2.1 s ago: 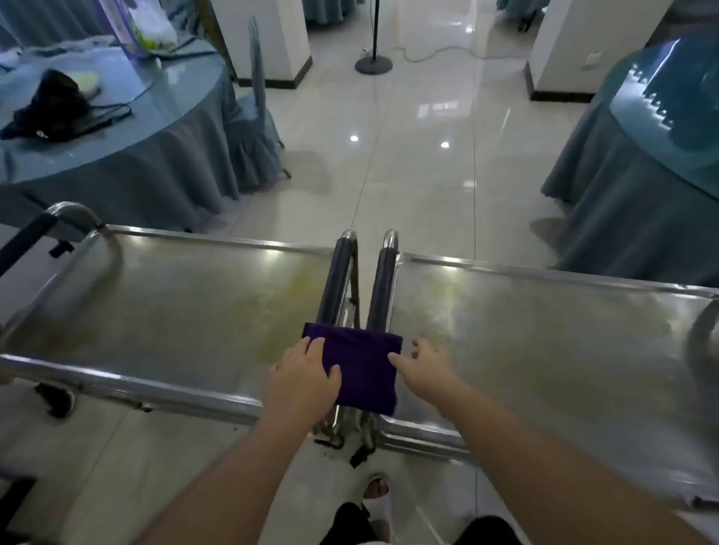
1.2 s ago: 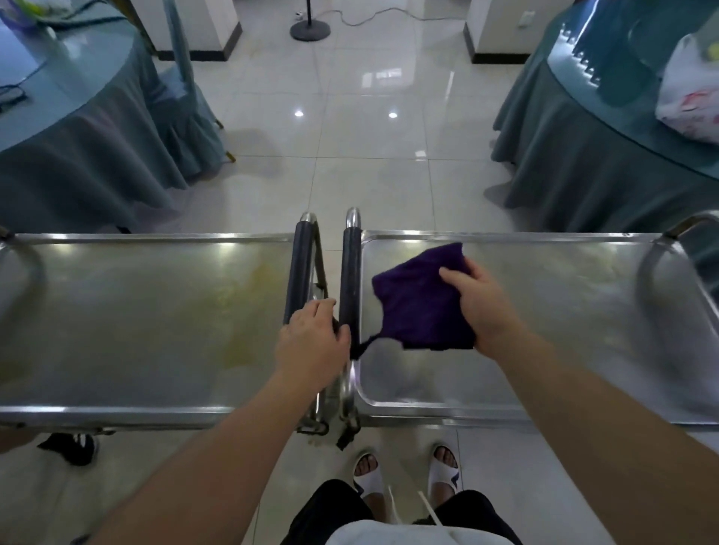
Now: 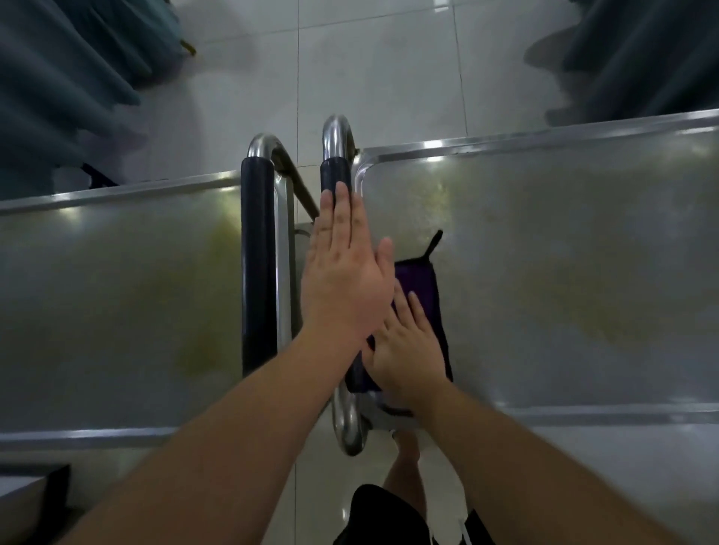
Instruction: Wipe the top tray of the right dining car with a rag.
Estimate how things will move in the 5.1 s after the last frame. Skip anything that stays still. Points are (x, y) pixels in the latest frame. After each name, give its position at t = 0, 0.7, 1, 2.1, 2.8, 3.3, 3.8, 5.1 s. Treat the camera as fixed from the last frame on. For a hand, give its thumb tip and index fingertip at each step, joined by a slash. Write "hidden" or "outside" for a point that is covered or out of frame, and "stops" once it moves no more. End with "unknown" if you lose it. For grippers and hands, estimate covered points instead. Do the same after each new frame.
purple rag with black trim: (407, 320) (401, 226) (443, 365) (462, 233) (521, 215) (549, 266) (597, 269) (416, 362)
left hand: (379, 237)/(346, 192) (381, 239)/(356, 191) (381, 235)/(353, 185) (392, 235)/(353, 191) (404, 245)/(352, 197) (397, 237)/(354, 193) (399, 246)/(350, 199) (393, 234)/(350, 190)
right hand: (359, 333)/(368, 289) (367, 246)/(376, 204) (403, 381)/(410, 333) (422, 246)/(431, 207) (477, 230)/(480, 191) (500, 282)/(506, 239) (547, 290)/(544, 247) (377, 366)/(389, 324)

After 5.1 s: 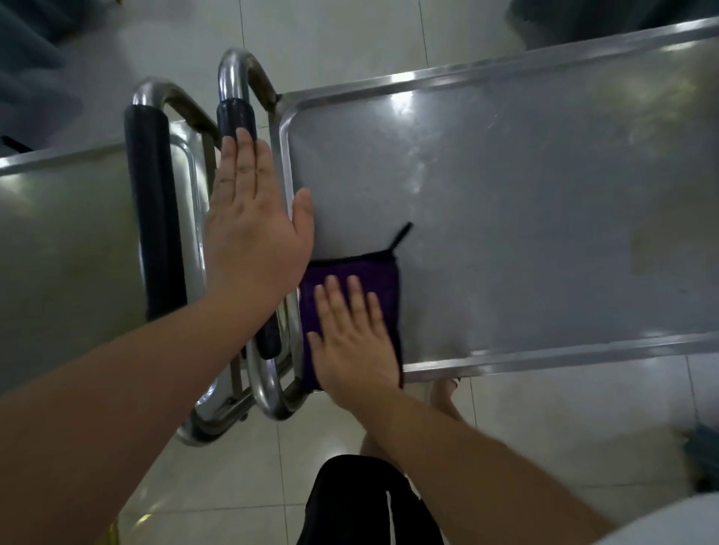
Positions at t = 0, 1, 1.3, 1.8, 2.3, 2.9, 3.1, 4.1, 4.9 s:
purple rag with black trim: (352, 323) (373, 229) (359, 230) (469, 119) (349, 177) (312, 139) (318, 180) (505, 303) outside
left hand: (299, 184)/(247, 136) (294, 187)/(249, 137) (299, 190)/(254, 138) (300, 191)/(257, 140) (297, 194)/(260, 146) (294, 191)/(257, 140) (289, 191)/(258, 137) (348, 239)/(359, 187) (525, 205)/(487, 177)
right hand: (314, 331)/(325, 286) (323, 233)/(356, 192) (337, 257)/(318, 218) (430, 108)/(469, 86) (330, 210)/(310, 174) (275, 149)/(286, 110) (285, 213)/(284, 162) (465, 318)/(471, 271) (708, 283)/(711, 232)

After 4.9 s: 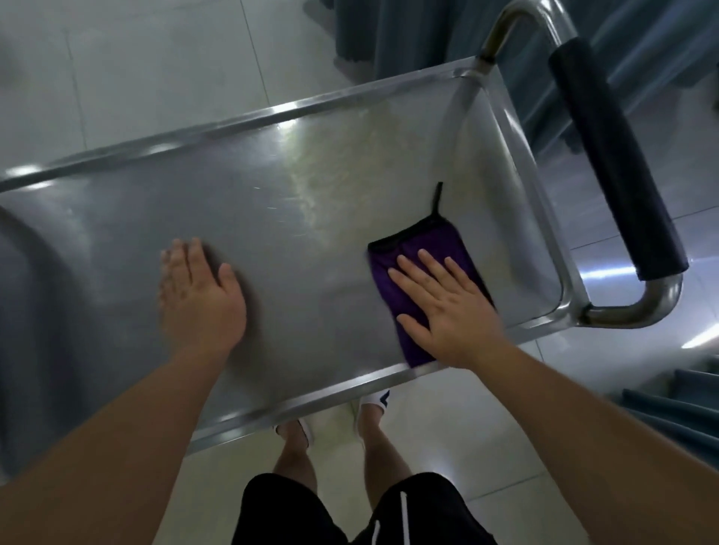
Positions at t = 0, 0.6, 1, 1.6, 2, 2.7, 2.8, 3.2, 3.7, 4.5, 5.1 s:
purple rag with black trim: (430, 290) (387, 270) (328, 232) (327, 191) (354, 128) (206, 169) (243, 154) (467, 94) (514, 220) (424, 186) (453, 275)
right hand: (403, 313)/(397, 267) (346, 272)/(381, 238) (317, 264)/(295, 227) (284, 198)/(315, 163) (323, 144)/(325, 103) (184, 198)/(166, 160) (222, 180)/(206, 142) (429, 99)/(454, 64) (479, 226)/(508, 193) (394, 212)/(398, 165) (427, 301)/(430, 251)

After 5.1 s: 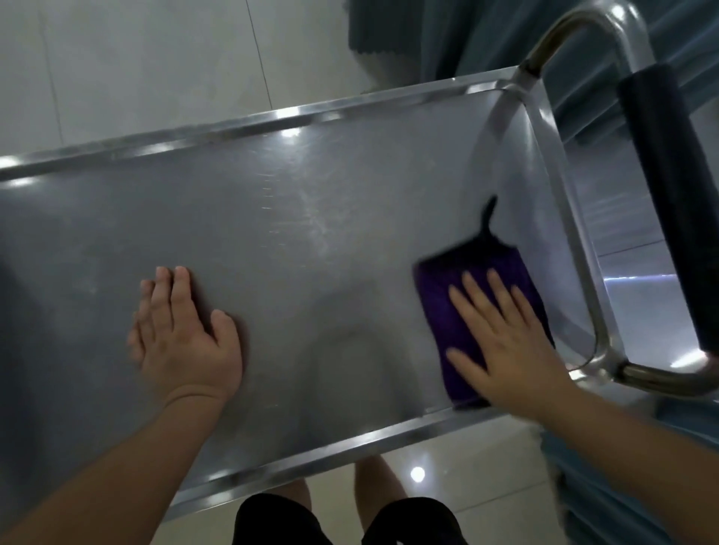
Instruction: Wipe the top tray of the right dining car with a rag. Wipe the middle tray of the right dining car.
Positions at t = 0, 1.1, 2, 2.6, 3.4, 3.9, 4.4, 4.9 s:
purple rag with black trim: (483, 321) (372, 378) (287, 321) (225, 285) (164, 403) (112, 243) (161, 454) (192, 503)
left hand: (215, 315)/(172, 272) (214, 312)/(172, 272) (175, 316)/(163, 265) (43, 349)/(6, 302) (46, 352)/(13, 303) (31, 352)/(11, 302) (31, 345)/(10, 301) (79, 539)/(78, 479)
right hand: (452, 349)/(457, 290) (342, 398)/(344, 336) (250, 333)/(260, 274) (193, 304)/(198, 249) (135, 430)/(128, 371) (57, 267)/(87, 206) outside/(131, 434) outside/(153, 502)

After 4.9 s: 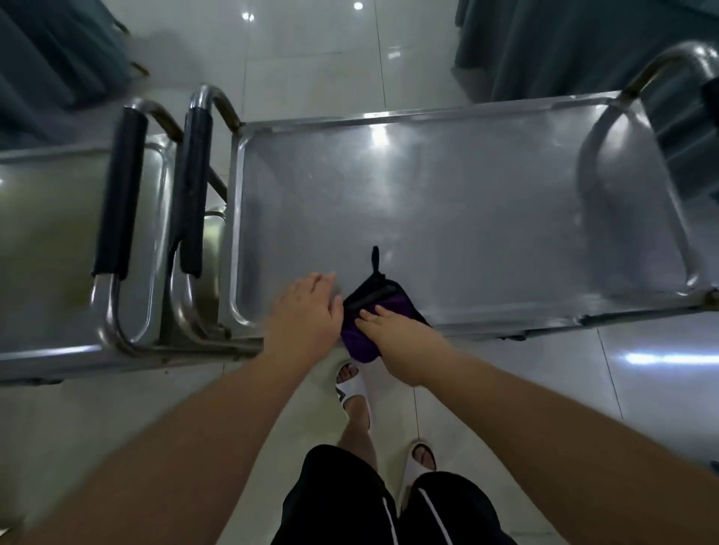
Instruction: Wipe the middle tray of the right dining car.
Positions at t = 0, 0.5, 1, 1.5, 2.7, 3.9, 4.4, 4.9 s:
purple rag with black trim: (380, 317) (440, 453) (358, 459) (337, 400) (324, 317) (368, 274) (295, 312) (299, 271)
left hand: (336, 298)/(329, 275) (341, 448)/(335, 421) (274, 450)/(272, 427) (268, 395)/(266, 382) (264, 330)/(266, 333) (265, 330)/(267, 340) (265, 330)/(266, 338) (264, 330)/(261, 340)
right hand: (383, 347)/(355, 312) (439, 442)/(429, 436) (357, 455)/(348, 454) (334, 400)/(327, 397) (313, 335)/(311, 306) (345, 275)/(358, 256) (280, 327)/(276, 303) (279, 280)/(282, 259)

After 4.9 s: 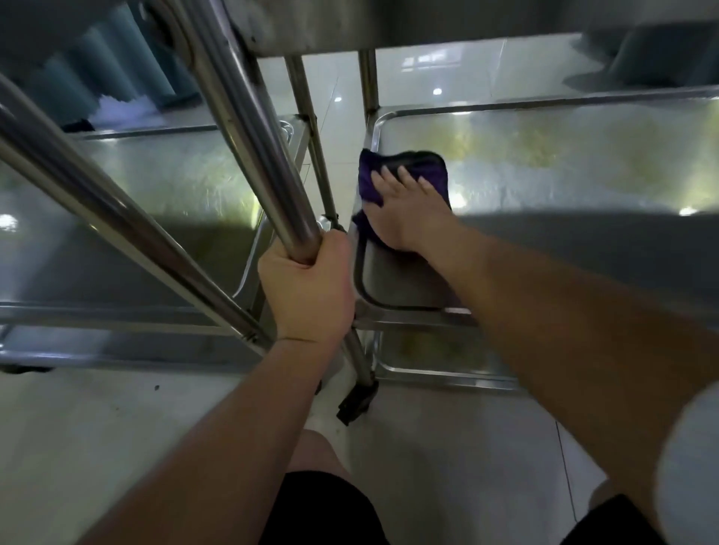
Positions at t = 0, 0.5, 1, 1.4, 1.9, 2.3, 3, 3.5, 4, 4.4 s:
purple rag with black trim: (403, 196) (398, 276) (549, 300) (663, 308) outside outside outside outside outside outside
left hand: (334, 239)/(321, 267) (335, 231)/(331, 257) (333, 237)/(331, 248) (465, 312)/(432, 290) outside outside outside outside outside outside
right hand: (367, 201)/(374, 174) (364, 306)/(352, 259) (519, 343)/(502, 285) (619, 361)/(600, 291) outside outside outside outside outside outside

